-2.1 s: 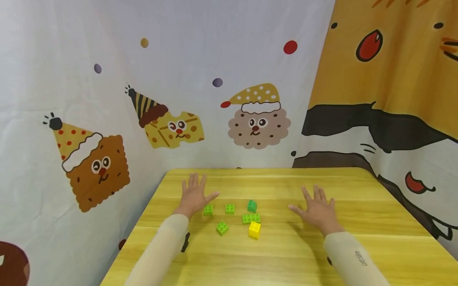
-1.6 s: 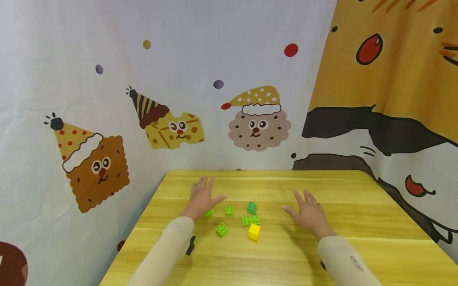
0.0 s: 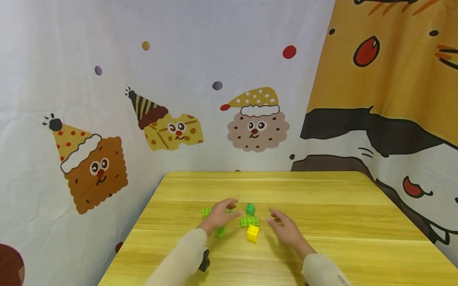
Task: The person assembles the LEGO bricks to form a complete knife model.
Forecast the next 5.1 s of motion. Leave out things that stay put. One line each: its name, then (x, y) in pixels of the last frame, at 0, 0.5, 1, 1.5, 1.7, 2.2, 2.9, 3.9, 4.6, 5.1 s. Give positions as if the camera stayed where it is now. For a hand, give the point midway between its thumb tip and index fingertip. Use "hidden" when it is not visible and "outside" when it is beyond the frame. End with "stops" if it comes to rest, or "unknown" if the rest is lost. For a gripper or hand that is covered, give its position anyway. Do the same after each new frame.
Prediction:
long lime green brick: (249, 222) (249, 222) (249, 222) (249, 222) (249, 222) (249, 222) (249, 221) (243, 211) (246, 216) (250, 223)
left hand: (241, 207) (244, 214) (246, 218) (247, 219) (247, 220) (247, 220) (247, 225) (242, 214) (244, 219) (249, 225)
right hand: (270, 215) (261, 222) (255, 230) stops

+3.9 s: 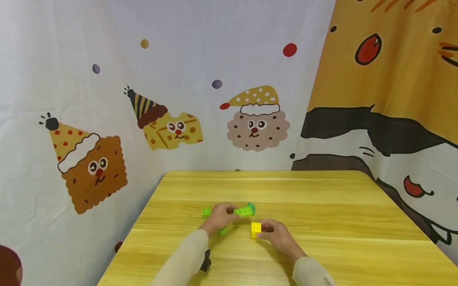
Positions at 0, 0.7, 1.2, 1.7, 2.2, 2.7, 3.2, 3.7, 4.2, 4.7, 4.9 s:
long lime green brick: (243, 211) (246, 216) (250, 223) (256, 225) stops
left hand: (241, 214) (244, 219) (249, 225) (254, 228) stops

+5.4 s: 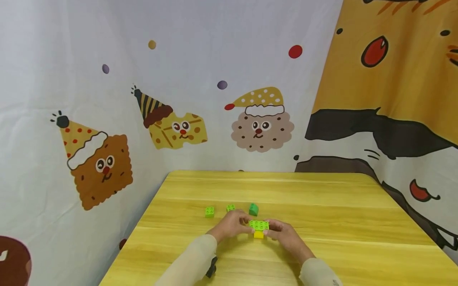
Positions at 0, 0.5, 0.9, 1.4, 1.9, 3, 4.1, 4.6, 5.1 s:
left hand: (256, 229) (256, 228) (256, 229) (256, 228) (254, 226) (227, 219) (224, 227) (227, 229) (227, 230)

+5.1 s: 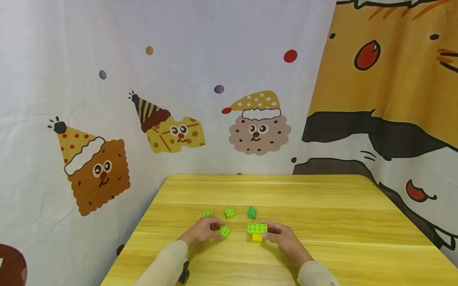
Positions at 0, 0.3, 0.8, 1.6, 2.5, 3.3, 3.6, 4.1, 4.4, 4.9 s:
small lime green square brick: (224, 231) (224, 231) (227, 226) (240, 216) (252, 218) (257, 223) stops
left hand: (226, 233) (225, 233) (228, 228) (240, 218) (253, 221) (258, 226) stops

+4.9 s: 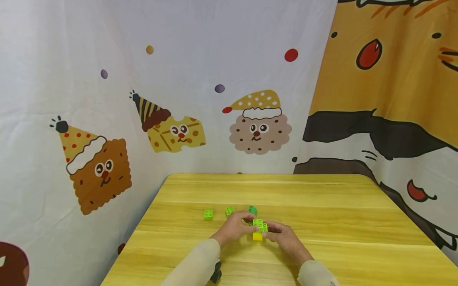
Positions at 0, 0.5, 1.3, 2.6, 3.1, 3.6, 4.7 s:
left hand: (261, 226) (261, 226) (261, 227) (260, 227) (257, 226) (248, 220) (226, 209)

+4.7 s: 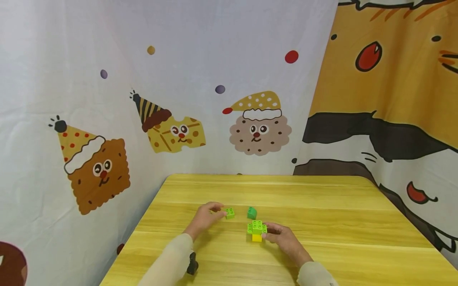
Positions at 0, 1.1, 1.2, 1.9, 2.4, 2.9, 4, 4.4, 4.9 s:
small lime green square brick: (208, 216) (208, 216) (208, 216) (208, 215) (208, 215) (208, 215) (209, 210) (218, 206) (227, 204)
left hand: (226, 210) (208, 209) (208, 210) (207, 214) (208, 215) (209, 216) (211, 212) (219, 209) (229, 208)

